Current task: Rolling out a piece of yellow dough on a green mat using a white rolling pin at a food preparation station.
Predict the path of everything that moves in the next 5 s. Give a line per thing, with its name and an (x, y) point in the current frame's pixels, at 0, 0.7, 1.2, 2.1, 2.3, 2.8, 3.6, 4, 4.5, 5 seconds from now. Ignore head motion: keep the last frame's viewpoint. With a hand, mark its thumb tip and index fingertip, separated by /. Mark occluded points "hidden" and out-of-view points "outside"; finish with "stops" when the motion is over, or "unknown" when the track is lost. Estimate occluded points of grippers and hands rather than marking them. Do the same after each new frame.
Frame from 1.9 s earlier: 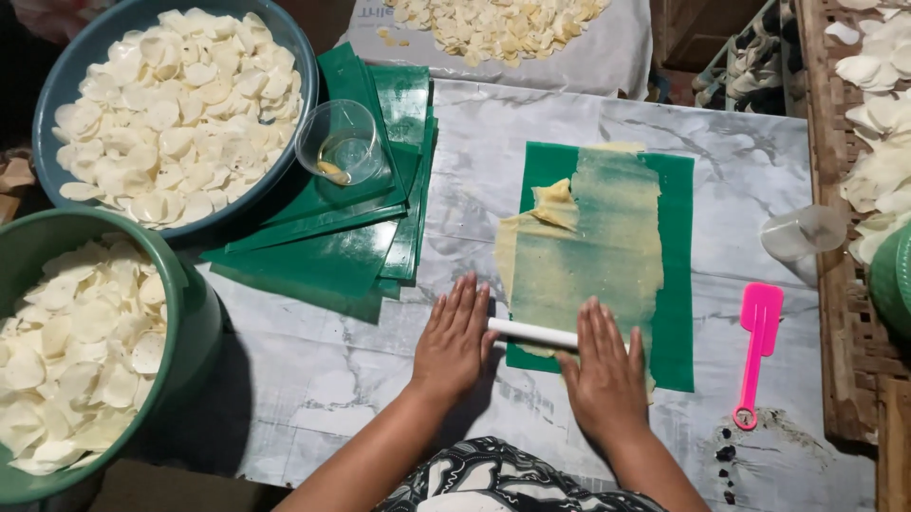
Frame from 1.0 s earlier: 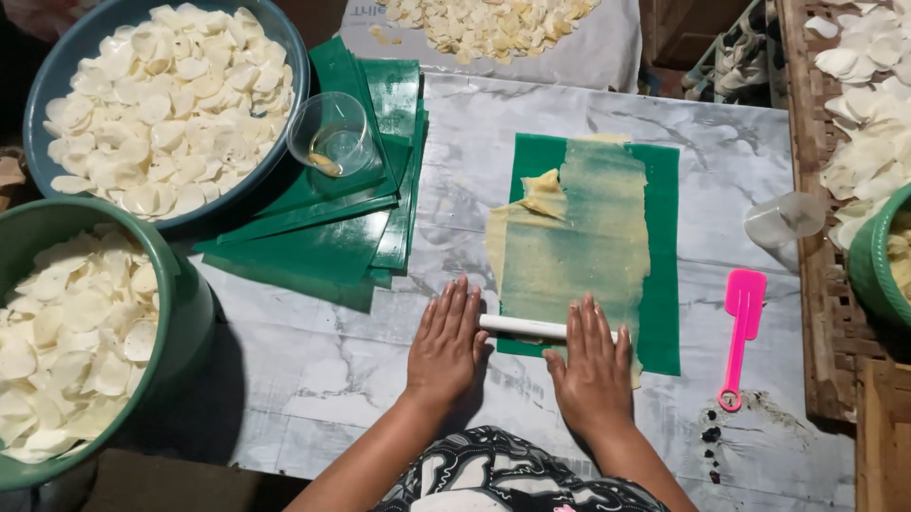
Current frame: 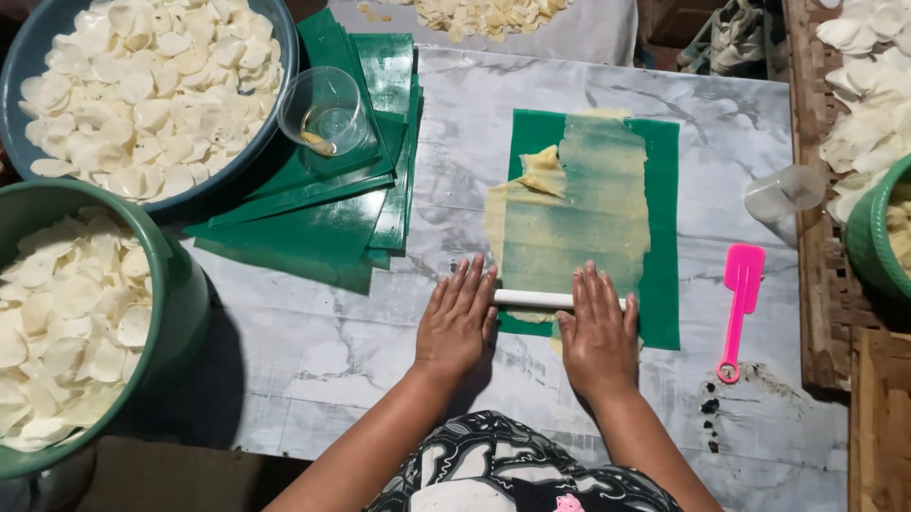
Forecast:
white rolling pin: (538, 299) (540, 328) (544, 353) (551, 217) (542, 210) (541, 221) (540, 211) (540, 187) (540, 233) (538, 216)
left hand: (498, 309)/(494, 268) (503, 316)/(495, 277) (505, 355)/(499, 316) (512, 214)/(512, 189) (508, 190)/(501, 170) (505, 202)/(489, 171) (504, 188)/(485, 157) (507, 133)/(484, 108) (500, 218)/(485, 187) (510, 182)/(490, 158)
right hand: (560, 313)/(576, 273) (573, 321)/(587, 287) (580, 370)/(581, 343) (570, 227)/(586, 189) (563, 209)/(584, 178) (561, 223)/(586, 187) (556, 209)/(584, 168) (562, 148)/(587, 118) (556, 245)/(584, 206) (562, 198)/(582, 165)

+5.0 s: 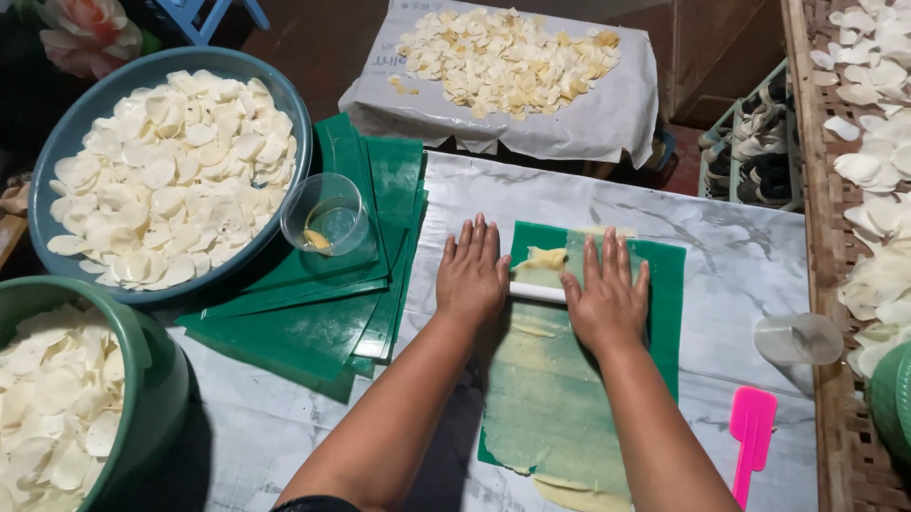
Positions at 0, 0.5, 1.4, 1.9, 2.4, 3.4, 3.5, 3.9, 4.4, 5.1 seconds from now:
white rolling pin: (538, 292) (549, 262) (539, 260) (540, 274) (529, 274) (531, 283) (529, 274) (529, 262) (526, 286) (525, 237)
left hand: (511, 256)/(493, 227) (505, 239)/(497, 213) (501, 242)/(490, 209) (501, 263)/(491, 231) (486, 251)/(476, 219) (492, 270)/(475, 238) (494, 253)/(476, 225) (495, 232)/(479, 202) (489, 279)/(473, 244) (499, 248)/(493, 224)
right hand: (563, 276)/(587, 241) (580, 285)/(574, 264) (562, 262)/(599, 231) (562, 279)/(601, 251) (559, 261)/(587, 230) (556, 292)/(588, 254) (557, 271)/(587, 236) (554, 244)/(585, 210) (548, 289)/(578, 249) (573, 263)/(578, 237)

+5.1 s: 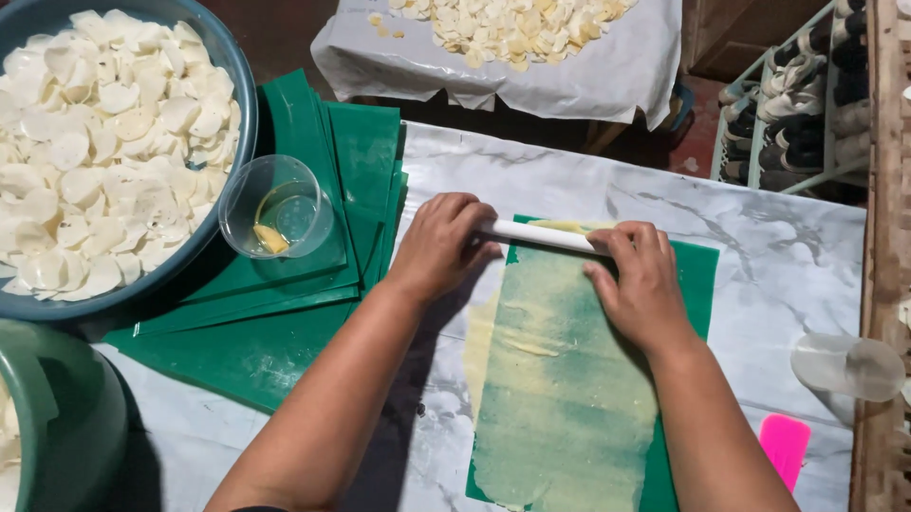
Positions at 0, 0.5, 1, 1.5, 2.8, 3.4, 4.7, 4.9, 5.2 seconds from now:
white rolling pin: (530, 235) (543, 334) (536, 346) (538, 369) (533, 432) (576, 477) outside outside outside
pink spatula: (783, 455) (783, 455) (783, 455) (783, 455) (783, 455) (783, 455) (735, 424) (744, 458) outside
left hand: (499, 246)/(494, 219) (494, 325)/(496, 307) (491, 297)/(483, 252) (494, 302)/(479, 254) (482, 403)/(475, 351) (503, 463)/(517, 448) outside/(551, 505) outside outside
right hand: (582, 266)/(591, 236) (600, 354)/(598, 336) (576, 324)/(598, 281) (600, 324)/(634, 290) (578, 427)/(586, 380) outside/(635, 489) (724, 448)/(741, 436) (738, 471)/(745, 450) (613, 510)/(606, 492)

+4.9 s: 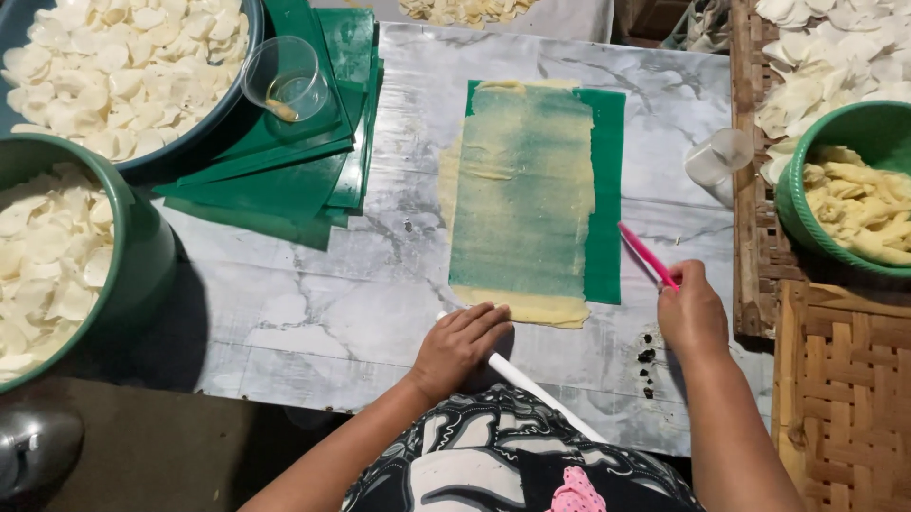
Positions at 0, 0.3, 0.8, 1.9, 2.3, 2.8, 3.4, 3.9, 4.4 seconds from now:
white rolling pin: (521, 380) (525, 380) (525, 383) (448, 324) (429, 292) (454, 260) (452, 262) (465, 222) (502, 148)
pink spatula: (660, 270) (544, 306) (666, 311) (613, 286) stops
strip of yellow dough: hidden hidden (527, 313) (517, 233) (491, 142) (485, 141) (482, 120) (478, 119) (463, 62)
left hand: (497, 340)/(514, 321) (501, 332)/(511, 323) (490, 340)/(508, 323) (405, 299)/(409, 278) (382, 275)/(388, 246) (406, 255)/(411, 220) (399, 256)/(408, 226) (411, 234)/(418, 193) (472, 165)/(470, 120)
right hand: (663, 292)/(668, 277) (555, 311)/(550, 302) (675, 320)/(677, 315) (541, 207)/(531, 214) (496, 130)/(493, 137) (509, 130)/(509, 142) (498, 126)/(502, 133) (513, 130)/(511, 129) (524, 142)/(534, 132)

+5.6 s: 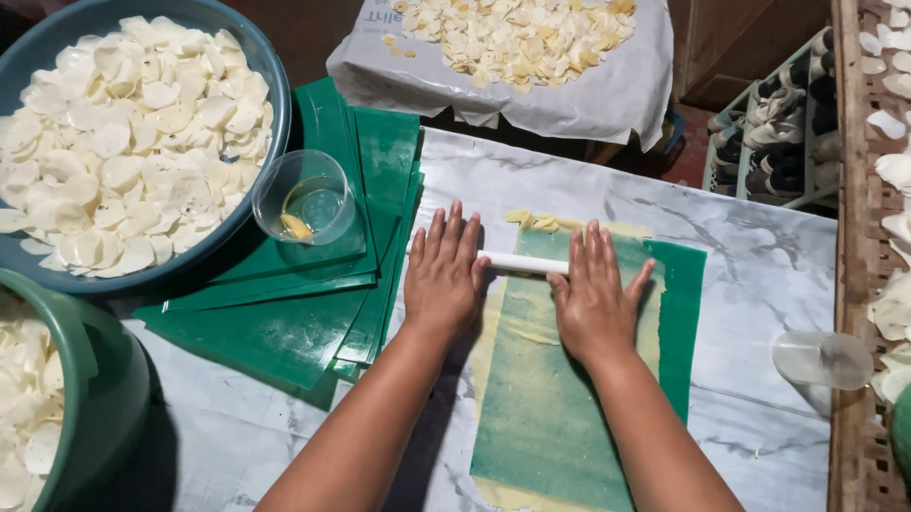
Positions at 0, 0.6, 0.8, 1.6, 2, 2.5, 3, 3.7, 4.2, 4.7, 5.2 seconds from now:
white rolling pin: (524, 263) (535, 209) (531, 218) (543, 232) (544, 243) (550, 244) (550, 228) (541, 279) (542, 262) (533, 309) (525, 329)
left hand: (488, 254)/(475, 213) (522, 187)/(504, 168) (495, 240)/(490, 215) (516, 180)/(506, 148) (512, 208)/(508, 176) (520, 206)/(508, 165) (518, 233)/(502, 210) (510, 248)/(502, 216) (518, 222)/(502, 183) (492, 254)/(479, 220) (485, 313)/(475, 270)
right hand: (551, 269)/(575, 229) (580, 153)/(605, 131) (563, 208)/(580, 166) (579, 200)/(605, 170) (579, 234)/(600, 200) (588, 233)/(622, 193) (622, 189)/(640, 157) (563, 276)/(592, 237) (570, 246)/(594, 207) (592, 267)/(614, 237) (555, 344)/(577, 301)

